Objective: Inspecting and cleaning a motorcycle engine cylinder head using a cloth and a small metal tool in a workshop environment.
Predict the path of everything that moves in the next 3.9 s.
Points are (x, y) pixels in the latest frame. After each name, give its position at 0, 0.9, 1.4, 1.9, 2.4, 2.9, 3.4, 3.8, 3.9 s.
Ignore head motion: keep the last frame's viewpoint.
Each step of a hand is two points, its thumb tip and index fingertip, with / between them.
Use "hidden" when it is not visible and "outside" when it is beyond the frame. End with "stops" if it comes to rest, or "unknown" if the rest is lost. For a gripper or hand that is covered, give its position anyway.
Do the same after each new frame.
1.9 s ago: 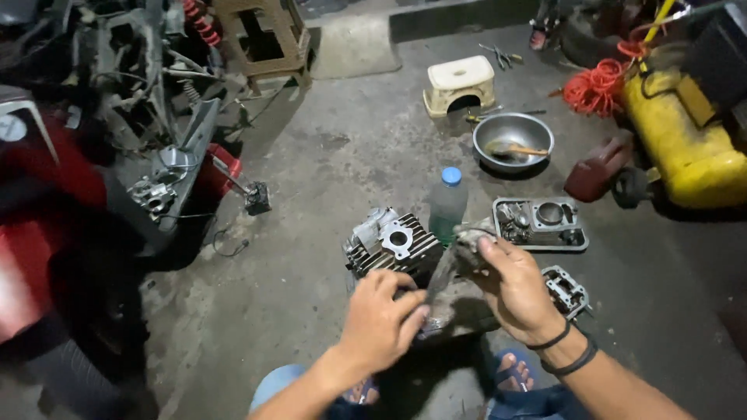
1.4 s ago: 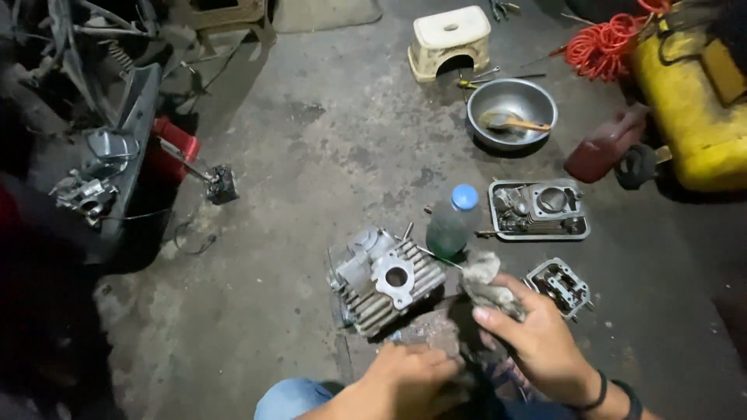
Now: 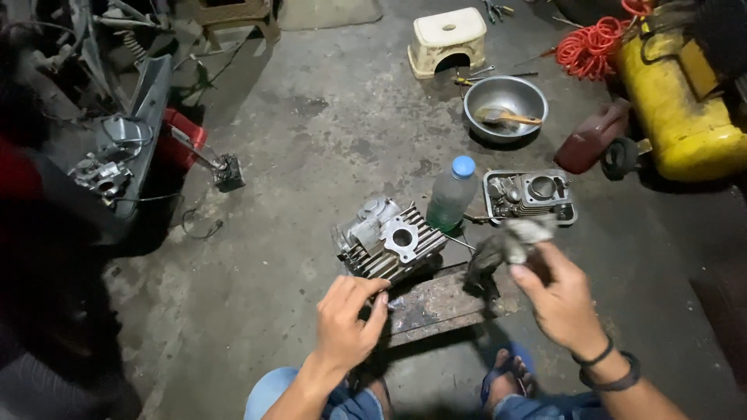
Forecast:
dirty grey cloth: (504, 247) (469, 285) stops
thin metal T-handle tool: (447, 237) (447, 237) (447, 237) (447, 235) (445, 238) (437, 221) (443, 212) (499, 250) (519, 236)
left hand: (383, 293)/(386, 285) (378, 260)/(356, 231) (374, 265)/(355, 239) (370, 265)/(351, 240) (366, 263)/(349, 238) (364, 263)/(348, 240) (367, 259)/(344, 231) (390, 260)/(356, 222) (389, 261)/(356, 222)
right hand: (515, 269)/(515, 253) (482, 269)/(497, 269) (484, 246)/(491, 240) (495, 255)/(478, 243) (464, 253)/(463, 251) (459, 244)/(456, 243) (464, 245)/(456, 236) (456, 267)/(449, 251) (465, 260)/(460, 251)

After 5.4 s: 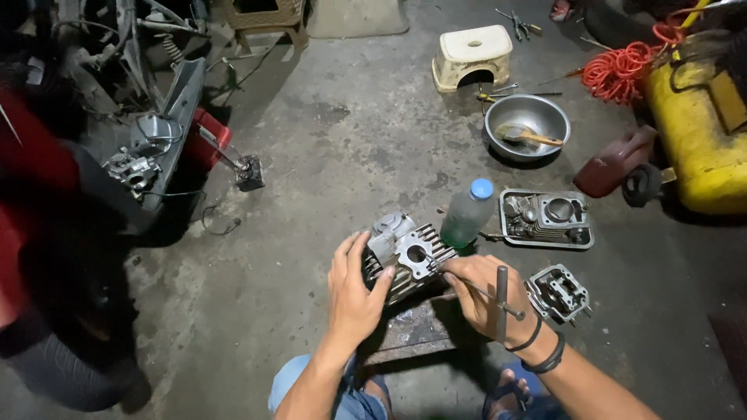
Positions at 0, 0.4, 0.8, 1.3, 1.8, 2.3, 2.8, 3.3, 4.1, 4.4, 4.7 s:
thin metal T-handle tool: (481, 292) (473, 295) (473, 291) (465, 288) (468, 283) (471, 283) (472, 289) (467, 282) (478, 284) (471, 275) (479, 284)
left hand: (389, 268)/(368, 234) (393, 273)/(370, 235) (397, 278)/(370, 234) (396, 274)/(371, 235) (405, 281)/(369, 235) stops
right hand: (450, 275)/(444, 270) (442, 273)/(438, 273) (444, 270)/(441, 275) (441, 268)/(435, 261) (439, 272)/(438, 270) (440, 267)/(440, 269) (440, 268)/(440, 272) (438, 268)/(436, 272) (446, 267)/(441, 266) (443, 261)/(440, 266) (446, 267)/(440, 267)

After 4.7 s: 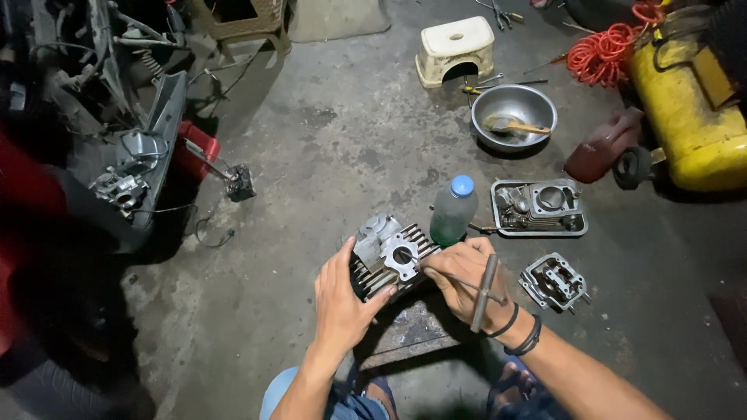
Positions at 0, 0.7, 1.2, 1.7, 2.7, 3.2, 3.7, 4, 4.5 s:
thin metal T-handle tool: (463, 283) (457, 274) (462, 282) (461, 283) (462, 288) (448, 288) (445, 290) (441, 277) (507, 270)
right hand: (430, 268)/(424, 269) (426, 265)/(423, 269) (428, 269)/(425, 269) (428, 268)/(421, 271) (428, 267)/(429, 270) (423, 268)/(423, 276) (421, 265)/(426, 274) (416, 267)/(418, 271) (475, 257)/(466, 260)

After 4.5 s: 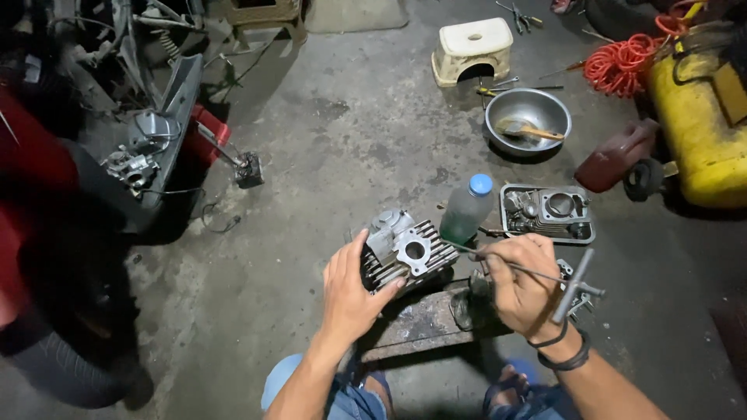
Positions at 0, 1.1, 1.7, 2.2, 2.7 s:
thin metal T-handle tool: (521, 268) (518, 269) (511, 264) (509, 275) (618, 285)
left hand: (403, 286)/(364, 231) (421, 294)/(417, 287) (419, 290)/(407, 272) (415, 287)/(416, 280) (425, 298)/(423, 291)
right hand: (490, 254)/(480, 256) (518, 266)/(507, 265) (503, 261)/(492, 266) (492, 272)/(479, 276) (609, 279)/(586, 275)

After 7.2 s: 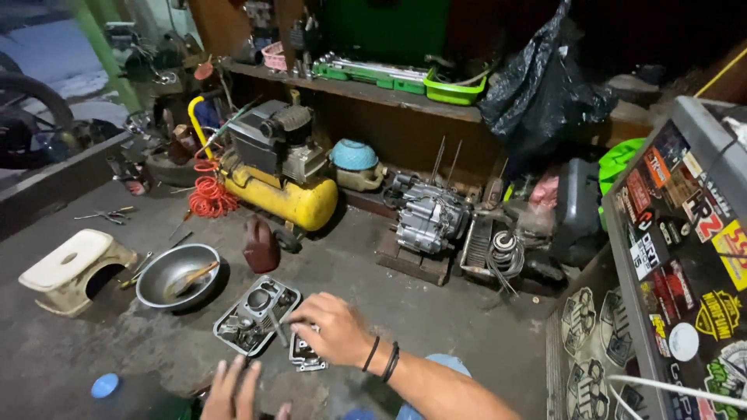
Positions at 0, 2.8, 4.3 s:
thin metal T-handle tool: (278, 327) (264, 397) outside
left hand: (287, 399)/(257, 364) outside outside
right hand: (292, 324)/(289, 321) (281, 382)/(268, 375) outside

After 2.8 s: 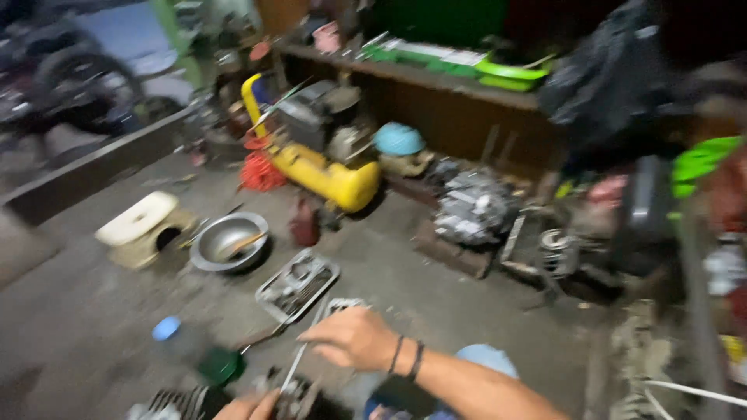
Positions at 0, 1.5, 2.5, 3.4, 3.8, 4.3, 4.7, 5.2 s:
thin metal T-handle tool: (298, 359) outside outside outside (251, 410) (239, 416) (248, 403) outside
left hand: (274, 419)/(281, 393) outside outside outside outside outside outside/(218, 419) outside
right hand: (314, 348)/(302, 340) outside (272, 418)/(271, 410) outside/(264, 411) (274, 395)/(267, 381) (272, 388)/(267, 379) (269, 377)/(263, 374) (278, 409)/(263, 400)

